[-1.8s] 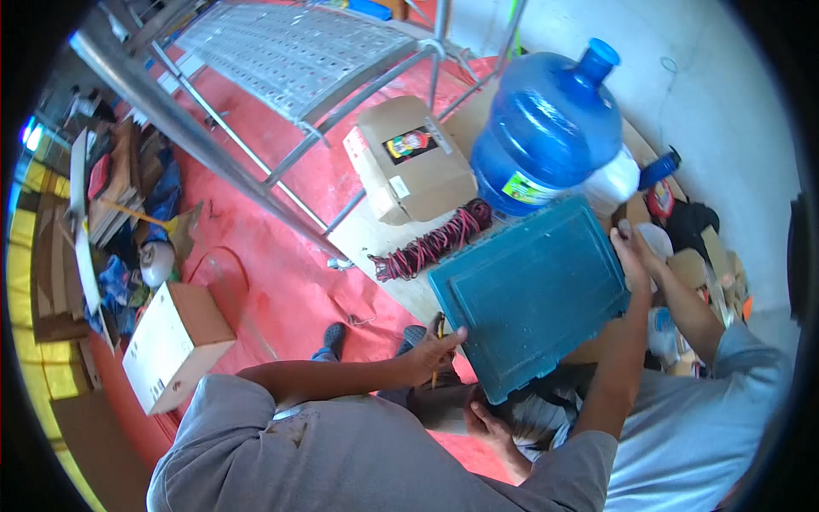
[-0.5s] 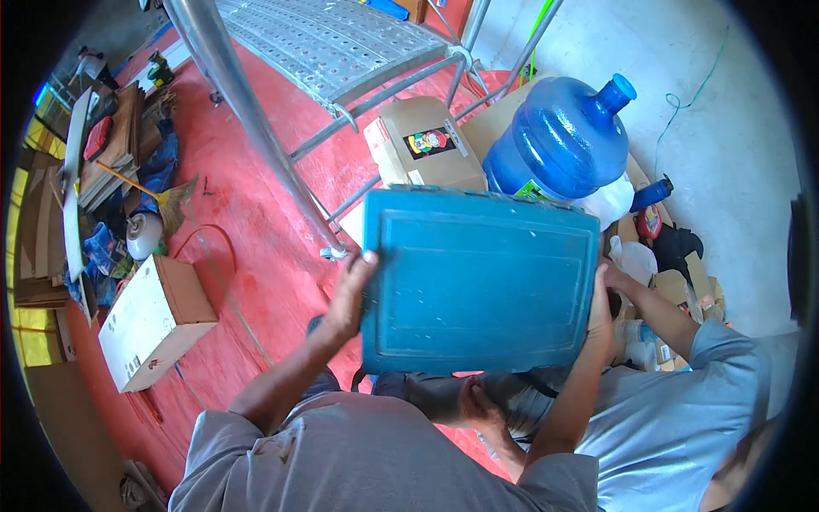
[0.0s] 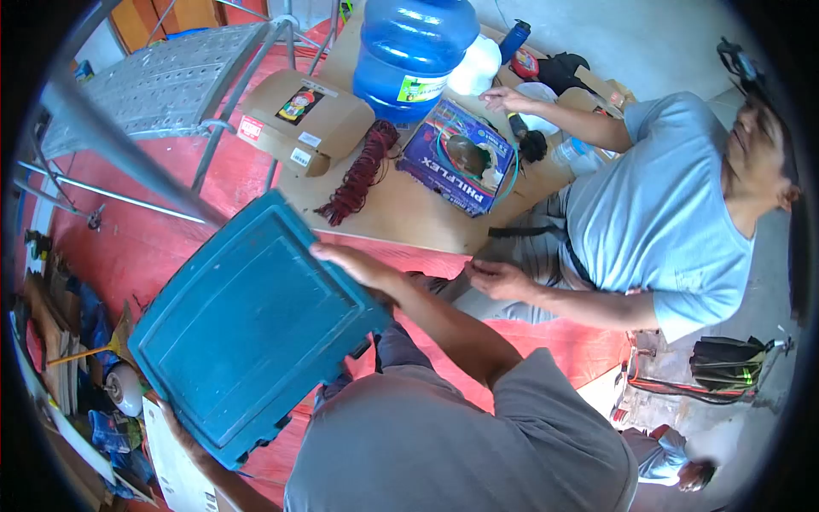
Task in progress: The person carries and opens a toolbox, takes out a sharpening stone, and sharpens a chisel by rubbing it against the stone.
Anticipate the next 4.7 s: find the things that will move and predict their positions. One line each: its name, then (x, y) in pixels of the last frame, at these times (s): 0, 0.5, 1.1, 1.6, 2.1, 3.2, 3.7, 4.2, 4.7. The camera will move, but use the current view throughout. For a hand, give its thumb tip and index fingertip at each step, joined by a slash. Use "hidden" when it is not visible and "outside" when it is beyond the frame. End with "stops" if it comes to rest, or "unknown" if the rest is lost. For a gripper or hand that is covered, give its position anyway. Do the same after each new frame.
teal plastic toolbox: (253, 328) (171, 421) (100, 405) (49, 340) hidden hidden hidden hidden hidden
left hand: (160, 399)/(173, 375) (139, 475)/(144, 461) (108, 485)/(117, 467) (51, 401)/(57, 389) unknown
right hand: (314, 246)/(300, 262) (174, 350)/(176, 357) (80, 318)/(97, 335) (42, 276)/(52, 290) unknown

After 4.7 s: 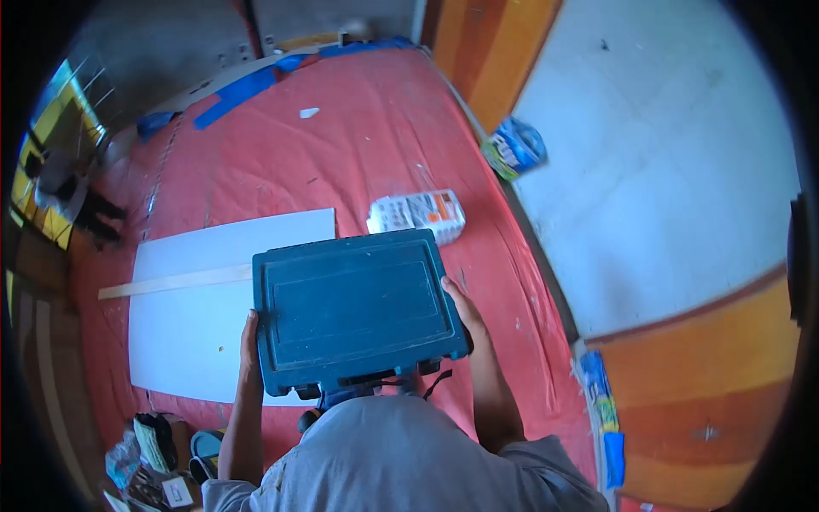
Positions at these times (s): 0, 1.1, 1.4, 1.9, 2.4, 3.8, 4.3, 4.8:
teal plastic toolbox: (356, 311) (302, 114) (273, 102) (256, 75) (233, 72) (228, 59) (235, 77) (240, 88)
yellow pencil: hidden hidden hidden (213, 58) (198, 56) (204, 46) (214, 63) (220, 74)
left hand: (252, 310)/(279, 308) (244, 83)/(251, 94) (224, 72)/(229, 81) (214, 53)/(217, 61) (201, 51)/(204, 57) (206, 44)/(207, 48) (215, 61)/(217, 64) (222, 72)/(223, 77)
right hand: (447, 278)/(431, 288) (333, 59)/(328, 71) (298, 46)/(294, 57) (274, 35)/(271, 43) (249, 34)/(246, 40) (235, 34)/(235, 39) (240, 51)/(242, 55) (245, 62)/(246, 66)

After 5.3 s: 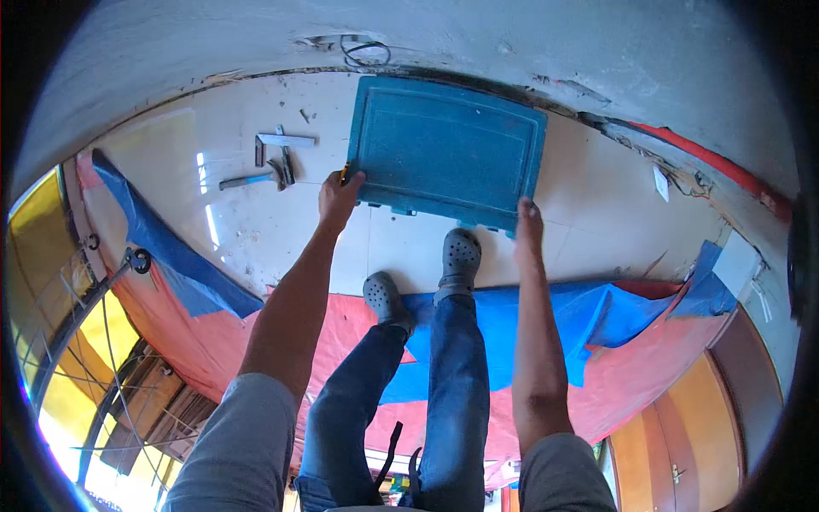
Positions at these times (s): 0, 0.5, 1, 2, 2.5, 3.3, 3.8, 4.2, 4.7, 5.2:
teal plastic toolbox: (445, 151) (445, 145) (441, 148) (441, 148) (441, 148) (441, 148) (441, 148) (445, 144) (455, 182) (461, 167)
yellow pencil: (344, 174) (293, 244) outside (365, 450) (332, 398) (283, 311) (329, 207) (353, 195) (335, 207) (276, 167)
left hand: (360, 172)/(349, 179) (285, 245)/(305, 238) outside/(392, 511) (379, 451)/(373, 447) (341, 391)/(336, 390) (292, 316)/(292, 306) (340, 210)/(340, 206) (355, 181)/(356, 179) (346, 204)/(350, 214) (298, 157)/(308, 139)
right hand: (522, 196)/(523, 197) (615, 165)/(591, 151) (454, 497)/(456, 488) (435, 485)/(435, 480) (417, 395)/(420, 389) (543, 243)/(539, 251) (512, 200)/(514, 195) (509, 200)/(515, 194) (554, 237)/(543, 231) (635, 177)/(624, 152)

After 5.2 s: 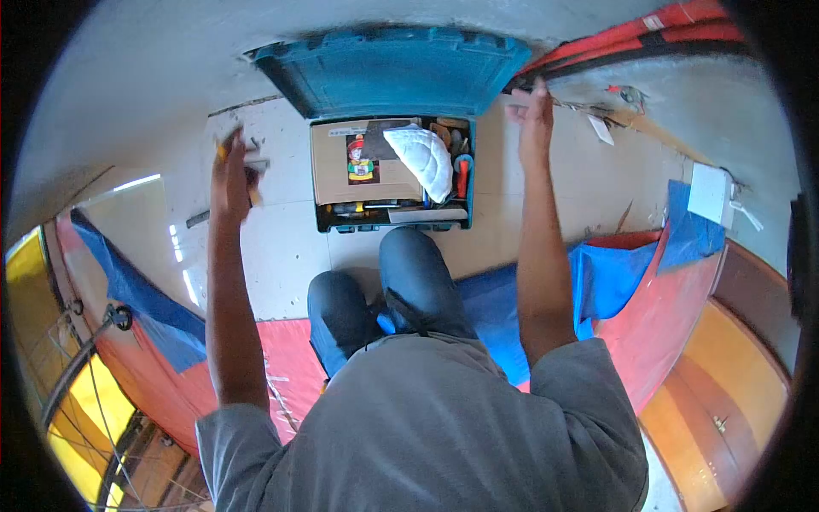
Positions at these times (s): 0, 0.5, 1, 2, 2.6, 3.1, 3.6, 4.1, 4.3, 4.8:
yellow pencil: (223, 154) (315, 270) (298, 298) (301, 311) (299, 309) (344, 252) (427, 138) (429, 154) (428, 152) (443, 137)
white cloth bundle: (424, 159) (384, 166) (359, 161) stops
bunch of pliers and hand tools: (458, 160) (458, 160) (458, 160) (446, 161) (438, 171) (449, 178) (456, 182) stops
left hand: (239, 139)/(249, 131) (326, 270)/(322, 267) (308, 297)/(304, 294) (310, 310)/(309, 311) (308, 308)/(307, 308) (354, 257)/(348, 253) (434, 146)/(421, 149) (443, 146)/(435, 140) (441, 144)/(431, 136) (454, 143)/(432, 134)
right hand: (542, 89)/(532, 81) (388, 188)/(396, 168) (381, 169)/(393, 156) (447, 180)/(460, 174) (425, 142)/(449, 131) (459, 171)/(471, 160) (466, 182)/(472, 171) (469, 189)/(475, 178) (469, 190)/(475, 179) (476, 190)/(482, 180)

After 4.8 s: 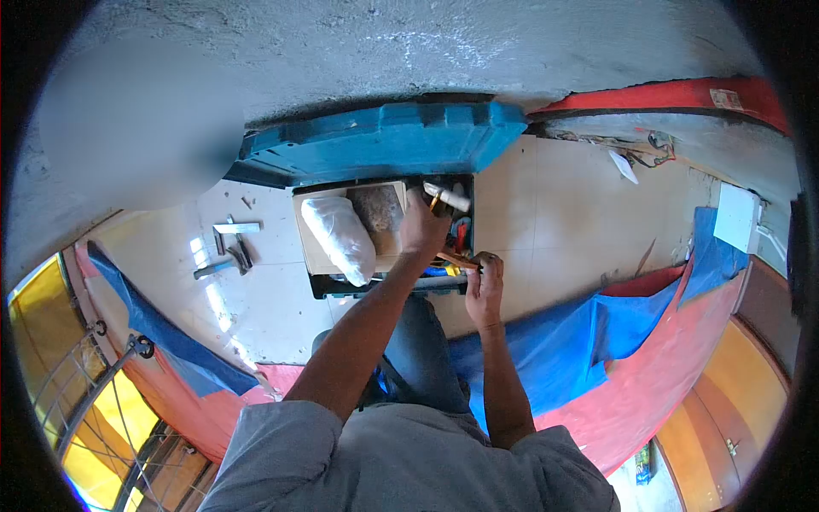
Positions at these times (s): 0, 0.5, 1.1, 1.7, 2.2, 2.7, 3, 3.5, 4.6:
yellow pencil: (434, 204) (384, 219) (387, 269) (409, 248) (265, 388) (261, 413) (268, 423) (246, 423) hidden
white cloth bundle: (339, 238) (339, 238) (339, 238) (339, 238) (328, 225) (429, 220) (462, 228) (543, 207) (516, 192)
rectangular sharpening stone: hidden hidden (393, 312) (398, 300) (295, 389) (285, 402) (283, 409) (276, 418) (274, 410)
bunch of pliers and hand tools: (454, 259) (439, 240) (437, 221) stops
small wooden stick: (448, 197) (397, 215) (396, 269) (400, 241) (410, 247) (410, 247) (410, 247) (410, 247) hidden
left hand: (446, 210)/(421, 200) (415, 220)/(382, 203) (405, 287)/(371, 258) (414, 277)/(399, 262) (280, 383)/(277, 378) (265, 402)/(263, 392) (262, 410)/(260, 400) (253, 415)/(257, 411) (249, 413)/(258, 399)
right hand: (470, 267)/(477, 256) (451, 223)/(455, 208) (459, 203)/(472, 181) (451, 223)/(465, 211) (323, 260)/(328, 220) (430, 239)/(440, 217) (464, 241)/(479, 219) (550, 210)/(557, 197) (512, 191)/(536, 178)

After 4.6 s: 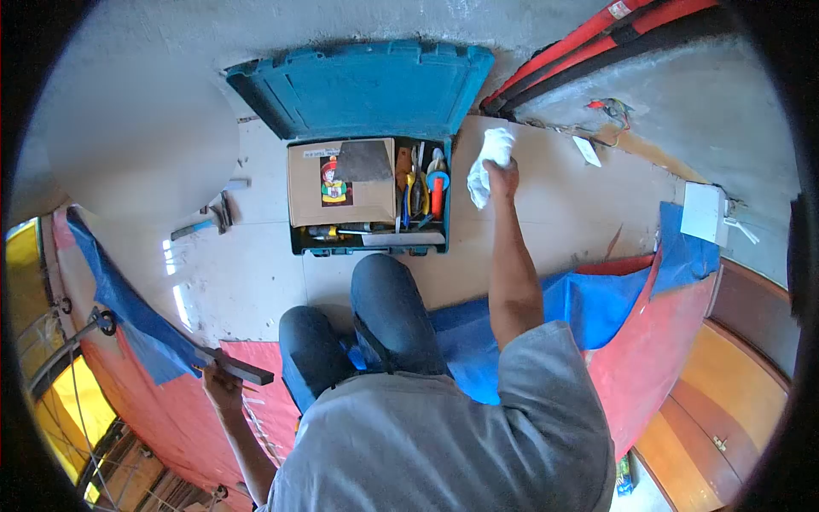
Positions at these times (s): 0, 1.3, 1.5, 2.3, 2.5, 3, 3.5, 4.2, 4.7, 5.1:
teal plastic toolbox: (367, 166) (367, 166) (367, 166) (367, 166) (367, 166) (367, 166) (353, 177) (362, 191) stops
yellow pencil: hidden hidden hidden hidden hidden (224, 377) (215, 382) (294, 220) (323, 191) (304, 226)
white cloth bundle: (490, 163) (464, 133) (468, 133) (430, 171) (401, 177) (393, 200) (393, 200) hidden hidden hidden
rectangular sharpening stone: (235, 366) (231, 360) (231, 359) (233, 365) (234, 367) (244, 361) (242, 365) (324, 247) (339, 219) (335, 212)
left hand: (208, 365)/(220, 352) (204, 353)/(216, 343) (208, 350)/(218, 339) (202, 361)/(213, 347) (206, 365)/(217, 351) (215, 364)/(220, 353) (214, 373)/(217, 363) (305, 235)/(293, 232) (334, 202)/(307, 197) (301, 215)/(298, 207)
right hand: (486, 161)/(508, 153) (463, 140)/(471, 125) (465, 146)/(472, 128) (423, 166)/(452, 154) (400, 181)/(436, 155) (387, 139)/(397, 112) (367, 122)/(379, 89) (385, 249)/(390, 234) (384, 223)/(388, 211) (367, 206)/(368, 197)

